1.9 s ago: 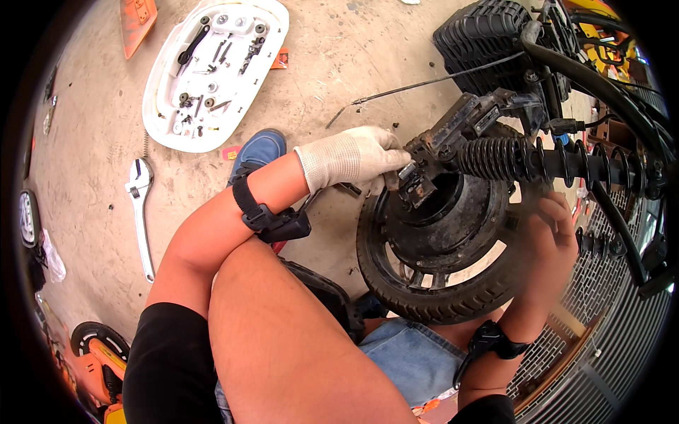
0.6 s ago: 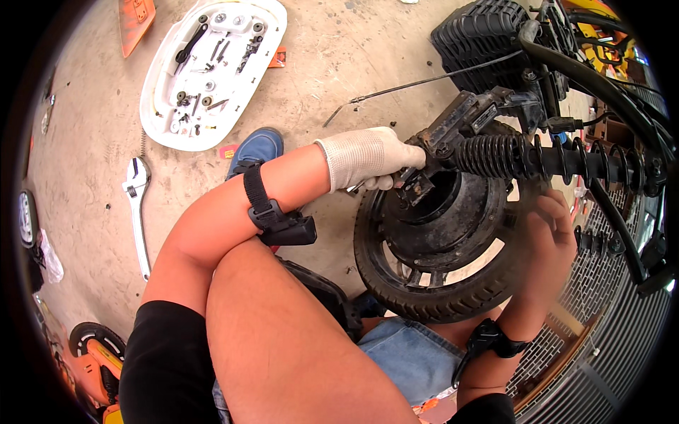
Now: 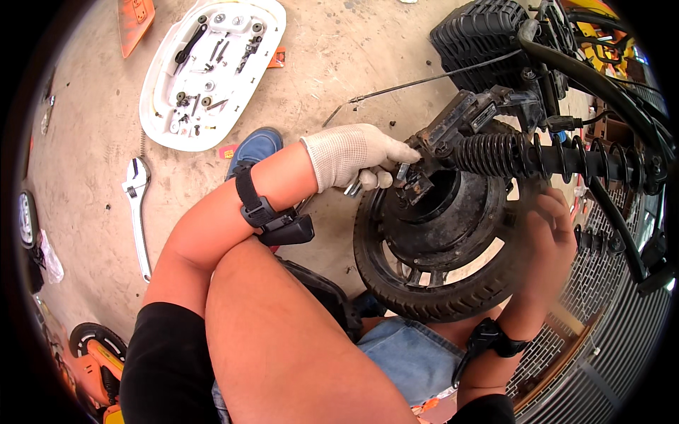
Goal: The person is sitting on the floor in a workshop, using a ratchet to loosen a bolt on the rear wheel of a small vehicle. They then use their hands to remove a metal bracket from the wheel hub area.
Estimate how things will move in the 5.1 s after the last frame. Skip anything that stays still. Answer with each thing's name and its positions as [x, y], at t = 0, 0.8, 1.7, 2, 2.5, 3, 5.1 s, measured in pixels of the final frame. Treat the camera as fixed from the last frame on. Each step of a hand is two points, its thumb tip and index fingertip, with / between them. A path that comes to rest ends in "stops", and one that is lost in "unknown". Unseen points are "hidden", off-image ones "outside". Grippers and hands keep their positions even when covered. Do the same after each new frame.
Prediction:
small square metal washer: [403, 170] [395, 137] [402, 163] stops
long slotted metal bracket: [353, 187] hidden hidden hidden hidden hidden [346, 124]
left hand: [414, 156]/[399, 177] [399, 151]/[391, 137] [397, 169]/[397, 155] [393, 174]/[401, 154] [392, 175]/[412, 164] [397, 180]/[405, 162] [347, 113]/[354, 109]

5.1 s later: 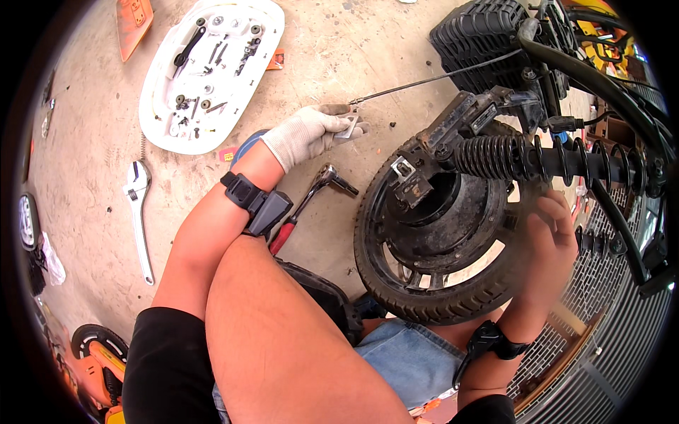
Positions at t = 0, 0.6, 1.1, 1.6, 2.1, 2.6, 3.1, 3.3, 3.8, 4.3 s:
long slotted metal bracket: [346, 125] [380, 145] [395, 172] [395, 181] stops
left hand: [346, 115]/[354, 111] [380, 144]/[382, 134] [389, 170]/[387, 168] [393, 181]/[379, 182] [389, 181]/[408, 158] [382, 189]/[406, 163] [381, 193]/[407, 165] [380, 194]/[405, 163] [351, 144]/[364, 108] [204, 90]/[196, 80]

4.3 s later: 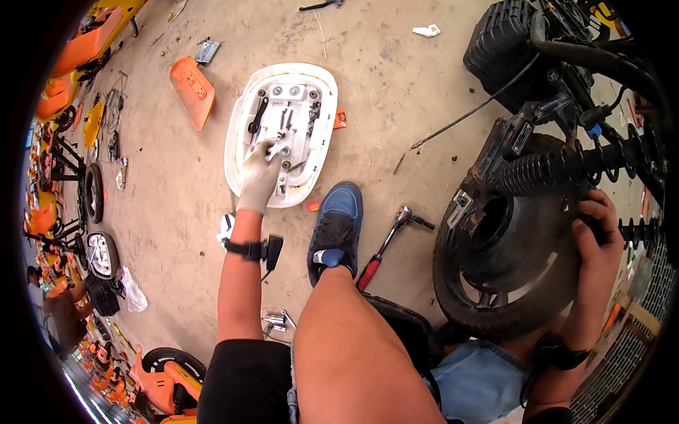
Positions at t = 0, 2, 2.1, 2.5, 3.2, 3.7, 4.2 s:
silver axle nut: [284, 152] [458, 199] stops
left hand: [280, 153]/[270, 145] [448, 208]/[455, 192] [446, 206]/[458, 193] [455, 191]/[441, 183] [454, 203]/[455, 190] [458, 200]/[449, 193] [464, 201]/[457, 187]

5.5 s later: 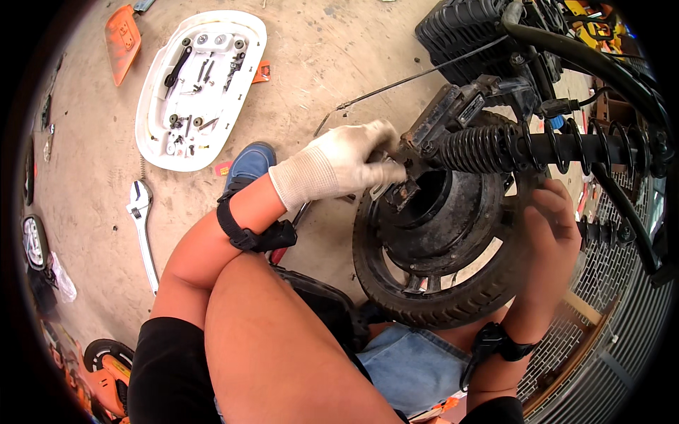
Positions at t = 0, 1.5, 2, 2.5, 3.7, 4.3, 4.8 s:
red-handled ratchet wrench: [299, 217] [299, 217] [299, 217] [299, 217] [252, 168] outside outside
long chrome socket: [348, 196] [348, 196] [348, 196] [348, 196] hidden hidden outside
left hand: [403, 169]/[385, 156] [398, 174]/[381, 168] [408, 173]/[373, 183] [392, 179]/[380, 170] unknown
right hand: [530, 214]/[534, 197] [531, 214]/[535, 197] [530, 214]/[534, 197] [531, 214]/[533, 197] [510, 189]/[517, 174] outside outside

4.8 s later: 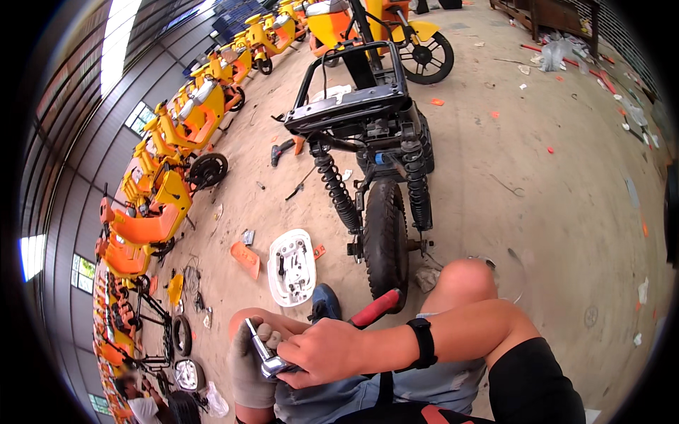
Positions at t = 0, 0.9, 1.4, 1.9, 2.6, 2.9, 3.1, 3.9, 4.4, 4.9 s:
red-handled ratchet wrench: [337, 333] [322, 321] [325, 312] [342, 300] [344, 298] [347, 291] [346, 291] [383, 249] [377, 199] [398, 184]
long chrome socket: [254, 332] [301, 409] hidden hidden [308, 403] stops
wide chrome socket: hidden [315, 393] [315, 393] [315, 393] [326, 409] stops
left hand: [241, 322]/[257, 318] [290, 400]/[294, 400] [318, 402]/[317, 403] [323, 398]/[321, 399] [336, 408]/[333, 410] [339, 411]/[333, 414] [351, 410]/[356, 418] [353, 399]/[354, 401] [360, 392]/[360, 385] [359, 398]/[360, 393]
right hand: [288, 374]/[300, 355] [338, 353]/[328, 328] [348, 333]/[342, 302] [361, 317]/[356, 283] [362, 305]/[358, 272] [363, 296]/[363, 262] [362, 295]/[363, 260] [400, 232]/[387, 217] [391, 196]/[404, 196] [418, 191]/[423, 180]

